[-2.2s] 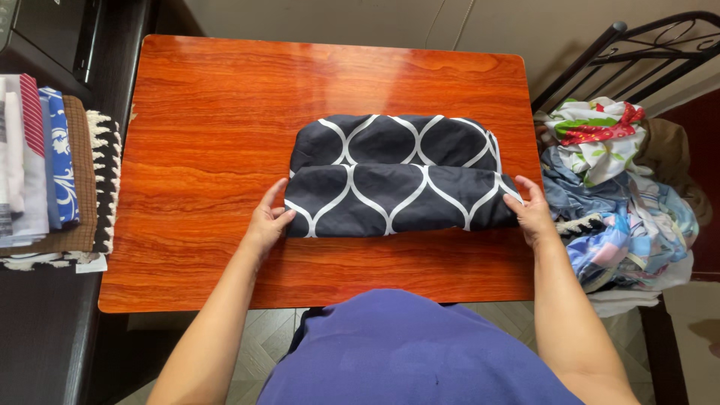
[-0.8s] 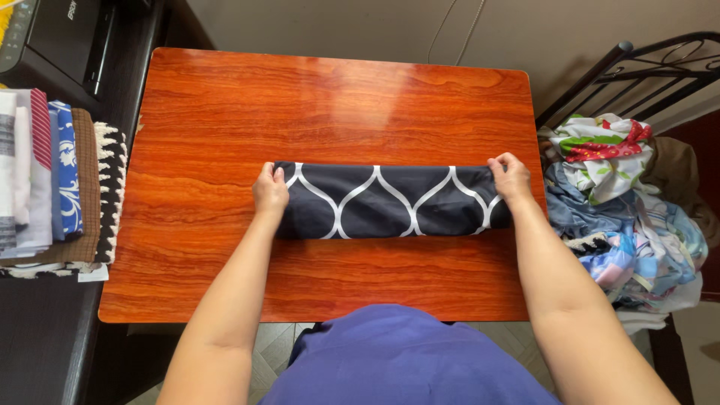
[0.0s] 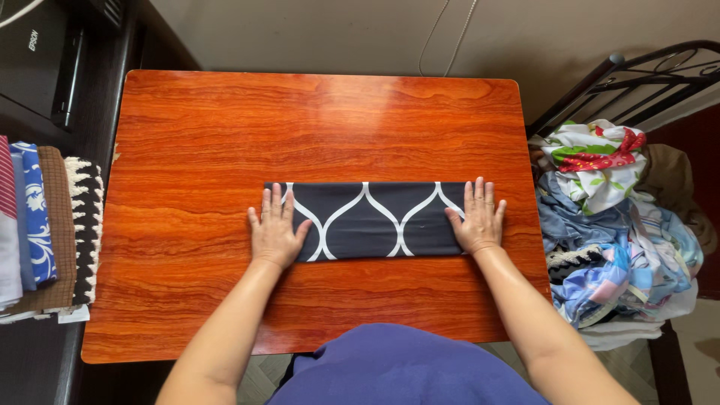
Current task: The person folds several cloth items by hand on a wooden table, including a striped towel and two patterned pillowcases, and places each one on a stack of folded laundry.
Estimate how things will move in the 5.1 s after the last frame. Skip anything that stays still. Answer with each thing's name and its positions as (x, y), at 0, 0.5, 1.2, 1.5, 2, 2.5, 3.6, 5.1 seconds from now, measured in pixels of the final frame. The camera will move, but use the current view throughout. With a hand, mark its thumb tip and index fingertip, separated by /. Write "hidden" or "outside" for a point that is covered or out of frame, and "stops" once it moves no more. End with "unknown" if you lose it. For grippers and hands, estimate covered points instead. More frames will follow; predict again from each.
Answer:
black pillowcase with white lattice pattern: (371, 220) (378, 222) (381, 226) (416, 239) (442, 234) (411, 190) (406, 238) (389, 247)
left hand: (311, 220)/(287, 188) (380, 190)/(377, 162) (390, 218)/(374, 196) (419, 207)/(427, 199) (404, 163)/(376, 123) (382, 252)/(389, 245) (360, 214)/(394, 225) (363, 243)/(345, 245)
right hand: (446, 208)/(469, 181) (455, 249)/(486, 249) (500, 214)/(484, 223) (469, 224)/(433, 223) (499, 175)/(508, 133) (457, 254)/(450, 245) (430, 200)/(428, 204) (409, 249)/(429, 246)

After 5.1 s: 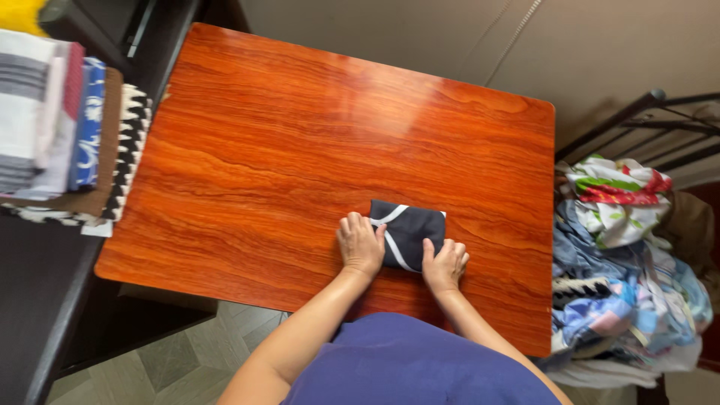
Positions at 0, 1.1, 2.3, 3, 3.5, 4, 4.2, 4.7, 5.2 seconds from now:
black pillowcase with white lattice pattern: (407, 236) outside outside hidden hidden hidden hidden outside outside
blue, pink and cream striped pillowcase: (596, 315) (596, 315) (596, 315) (596, 315) (598, 257) (711, 230) (603, 219) (470, 241) (408, 230)
left hand: (385, 226)/(367, 226) outside (46, 75)/(8, 34) (372, 207)/(373, 175) (464, 237)/(469, 214) (501, 244)/(521, 199) (502, 220)/(513, 148) (353, 140)/(357, 136) (347, 224)/(344, 177)
right hand: (425, 242)/(444, 243) outside (177, 104)/(168, 86) (408, 208)/(403, 202) (558, 263)/(622, 280) outside/(699, 188) (586, 196)/(578, 173) (643, 190)/(639, 195) (449, 228)/(464, 208)

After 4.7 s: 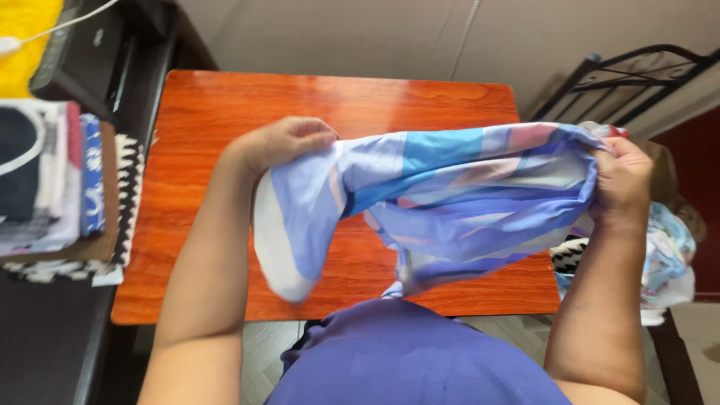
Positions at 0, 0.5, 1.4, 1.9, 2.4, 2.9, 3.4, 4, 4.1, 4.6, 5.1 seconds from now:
blue, pink and cream striped pillowcase: (439, 197) (396, 211) (374, 202) (388, 194) (403, 186) (433, 155) (454, 213) (417, 198) (401, 195) (375, 207) (382, 199)
left hand: (329, 137)/(333, 135) (339, 221)/(328, 178) (347, 186)/(343, 174) (501, 251)/(511, 248) (484, 240)/(505, 228) (445, 223)/(437, 178) (513, 263)/(535, 260) (291, 196)/(303, 206) (243, 170)/(279, 175) (367, 200)/(374, 189) (331, 180)/(358, 170)
right hand: (589, 139)/(587, 144) (433, 209)/(443, 189) (418, 281)/(412, 269) (380, 165)/(362, 168) (395, 143)/(377, 147) (437, 119)/(419, 119) (423, 148)/(411, 151) (595, 140)/(582, 141) (577, 148)/(566, 150) (391, 200)/(390, 195) (456, 149)/(455, 165)

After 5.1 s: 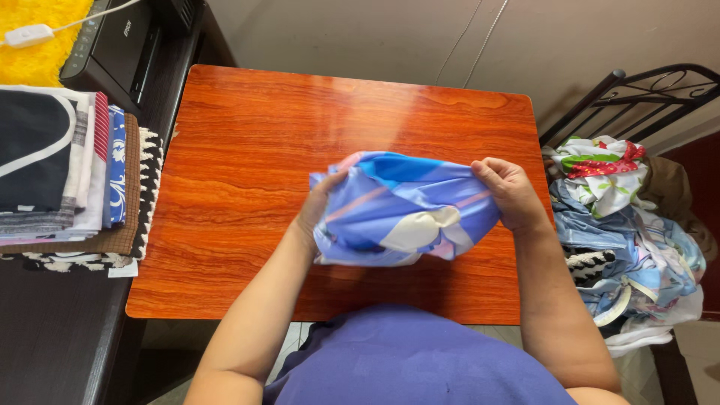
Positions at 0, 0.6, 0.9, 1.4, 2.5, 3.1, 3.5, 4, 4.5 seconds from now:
blue, pink and cream striped pillowcase: (399, 209) (388, 203) (386, 218) (387, 225) (447, 194) (448, 227) (442, 222) (438, 220) (409, 242)
left hand: (350, 188)/(377, 180) (364, 185)/(389, 173) (401, 205)/(407, 198) (391, 209)/(403, 205) (258, 152)/(259, 151) (408, 180)/(405, 170) (351, 153)/(350, 149) (304, 145)/(360, 134) (331, 202)/(333, 208)
right hand: (475, 163)/(474, 179) (453, 202)/(440, 201) (422, 209)/(436, 187) (431, 207)/(432, 205) (661, 184)/(643, 177) (419, 204)/(427, 167) (553, 205)/(500, 221) (587, 200)/(518, 176) (498, 213)/(497, 217)

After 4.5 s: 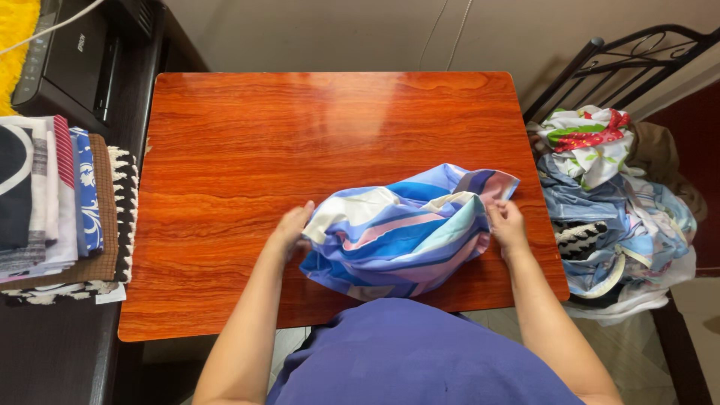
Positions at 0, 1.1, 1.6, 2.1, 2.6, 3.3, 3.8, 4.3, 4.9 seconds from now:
blue, pink and cream striped pillowcase: (399, 234) (407, 223) (413, 228) (420, 230) (417, 227) (409, 242) (417, 246) (435, 199) (440, 211)
left hand: (317, 200)/(320, 206) (328, 171)/(322, 168) (349, 189)/(343, 175) (344, 201)/(337, 194) (347, 174)/(346, 174) (395, 164)/(395, 164) (408, 191)/(403, 182) (336, 173)/(334, 161) (271, 174)/(272, 165)
right hand: (488, 198)/(487, 201) (508, 172)/(512, 172) (511, 157)/(519, 160) (544, 180)/(552, 183) (540, 194)/(546, 200) (441, 200)/(437, 192) (442, 196)/(436, 193) (589, 120)/(593, 125) (639, 159)/(640, 162)

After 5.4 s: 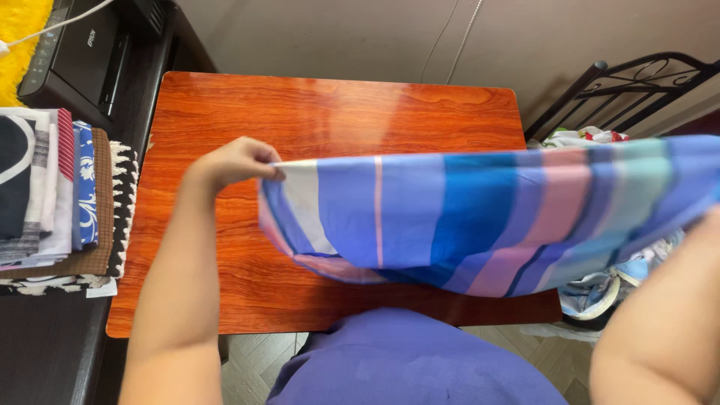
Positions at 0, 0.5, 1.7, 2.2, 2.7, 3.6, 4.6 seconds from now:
blue, pink and cream striped pillowcase: (472, 219) (440, 76) (356, 182) (363, 189) (367, 187) (390, 186) (391, 183)
left hand: (279, 180)/(282, 175) outside (371, 210)/(358, 185) (306, 220)/(291, 197) (182, 253)/(176, 257) (411, 191)/(411, 178) (412, 218)/(415, 206)
right hand: (688, 143)/(687, 144) outside/(703, 111) (427, 184)/(434, 187) (495, 212)/(507, 212) (521, 291)/(534, 300) (426, 197)/(428, 189) (423, 177)/(425, 174)

